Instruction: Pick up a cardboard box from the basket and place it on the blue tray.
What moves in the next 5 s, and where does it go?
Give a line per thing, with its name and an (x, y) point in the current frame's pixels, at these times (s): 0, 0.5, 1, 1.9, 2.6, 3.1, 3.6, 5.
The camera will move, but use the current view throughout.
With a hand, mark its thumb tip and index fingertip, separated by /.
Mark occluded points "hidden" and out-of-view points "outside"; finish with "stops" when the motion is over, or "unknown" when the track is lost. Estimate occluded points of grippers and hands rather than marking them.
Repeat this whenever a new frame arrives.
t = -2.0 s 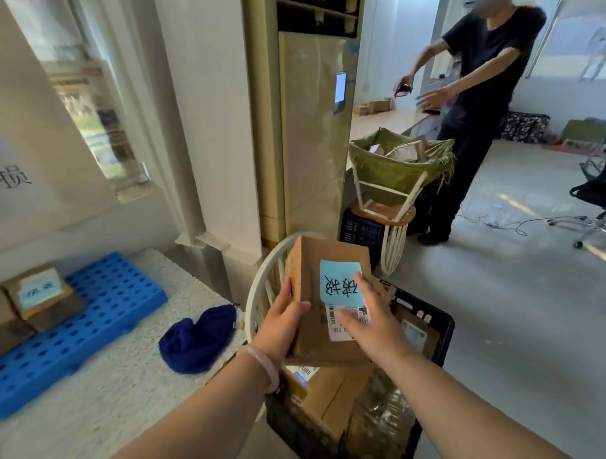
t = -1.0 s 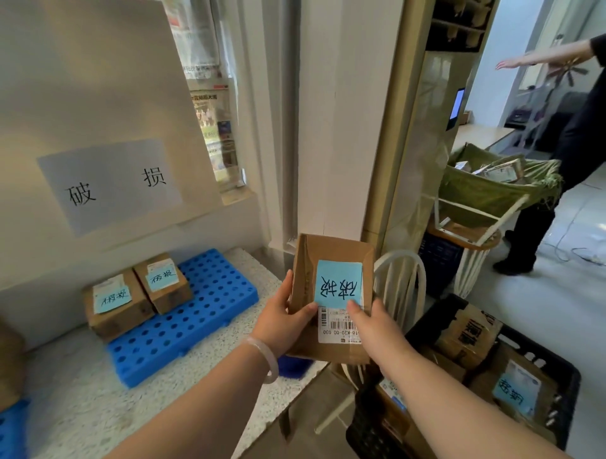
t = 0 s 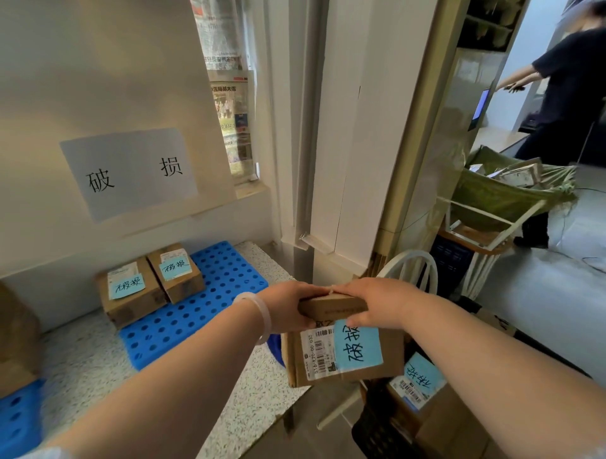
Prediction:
flat cardboard box with blue 破损 note: (343, 343) (336, 302) (259, 313) (217, 284) (240, 279) (226, 271) (224, 266) (206, 253)
left hand: (313, 319)/(332, 288) (315, 314)/(291, 255) (271, 348)/(226, 288) (217, 299)/(195, 264) (246, 286)/(220, 266) (226, 279)/(201, 262) (237, 298)/(228, 282) (258, 293)/(249, 258)
right hand: (346, 318)/(328, 281) (350, 283)/(350, 277) (272, 331)/(283, 271) (220, 291)/(219, 265) (247, 277)/(243, 263) (229, 271)/(228, 255) (237, 301)/(230, 281) (249, 313)/(254, 270)

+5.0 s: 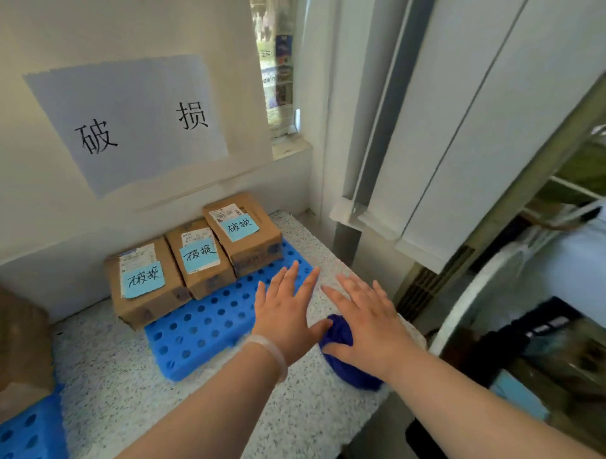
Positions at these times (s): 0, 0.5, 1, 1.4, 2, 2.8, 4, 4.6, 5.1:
left hand: (332, 313)/(316, 261) (539, 448)/(544, 365) outside outside outside outside outside outside outside
right hand: (321, 342)/(323, 279) (514, 458)/(549, 392) outside outside outside outside outside outside outside

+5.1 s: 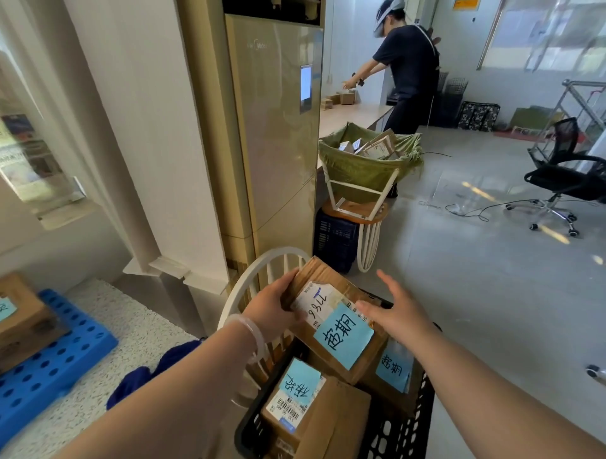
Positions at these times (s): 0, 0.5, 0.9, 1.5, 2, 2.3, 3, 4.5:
taped cardboard box with blue 超期 note: (333, 318) (320, 298) (254, 305) outside outside outside hidden hidden
left hand: (302, 314)/(299, 268) (318, 324)/(280, 262) (268, 345)/(228, 278) outside outside outside unknown
right hand: (354, 303)/(378, 268) (343, 294)/(343, 301) (273, 320)/(298, 268) outside outside outside unknown

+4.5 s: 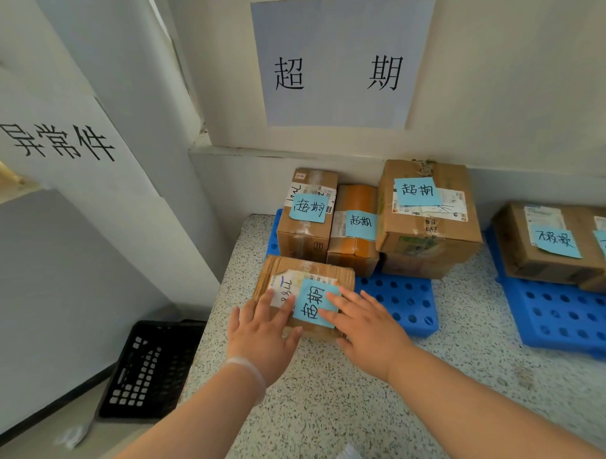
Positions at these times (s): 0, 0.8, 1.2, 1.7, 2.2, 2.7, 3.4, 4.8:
taped cardboard box with blue 超期 note: (305, 297) (300, 279) (311, 298) hidden hidden hidden hidden hidden
left hand: (303, 322)/(291, 289) (303, 326)/(301, 279) (404, 381)/(401, 315) unknown
right hand: (332, 334)/(315, 301) (319, 332)/(316, 281) (403, 412)/(404, 344) unknown

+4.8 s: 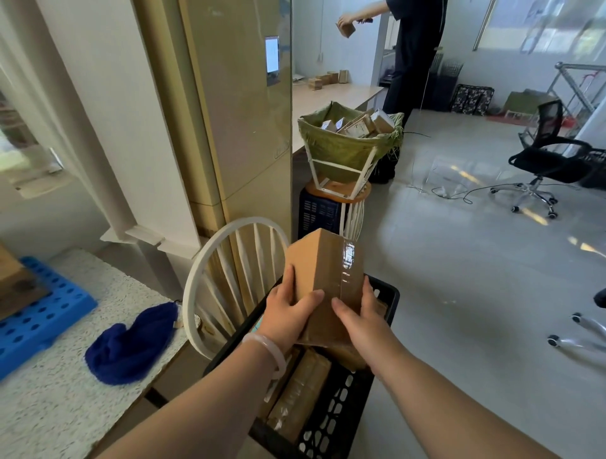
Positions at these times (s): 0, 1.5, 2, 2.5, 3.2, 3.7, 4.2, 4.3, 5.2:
cardboard box with blue 破损 note and small pink sticker: (325, 286) (303, 298) (310, 293) (288, 345) (229, 323) (91, 327) outside outside outside
left hand: (324, 288)/(290, 261) (294, 309)/(271, 272) (294, 316)/(265, 294) (254, 338)/(251, 292) (242, 346)/(160, 313) (80, 349)/(16, 324) outside outside outside
right hand: (330, 294)/(361, 270) (313, 291)/(326, 274) (321, 288)/(331, 281) (307, 319)/(317, 296) (257, 309)/(272, 318) (111, 329)/(135, 291) outside outside outside

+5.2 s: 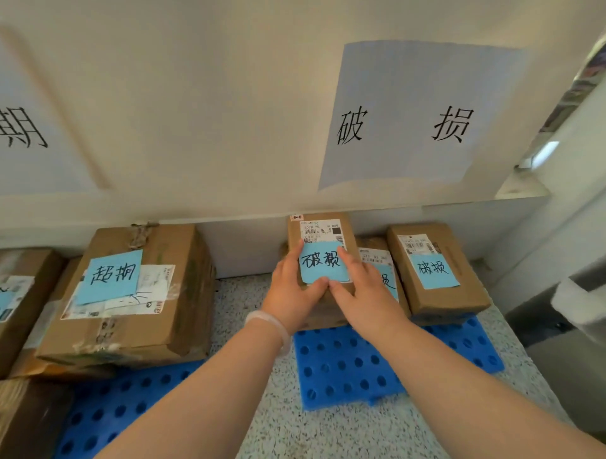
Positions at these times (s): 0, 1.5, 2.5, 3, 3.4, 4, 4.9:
right hand: (331, 276)/(340, 243) outside outside outside unknown

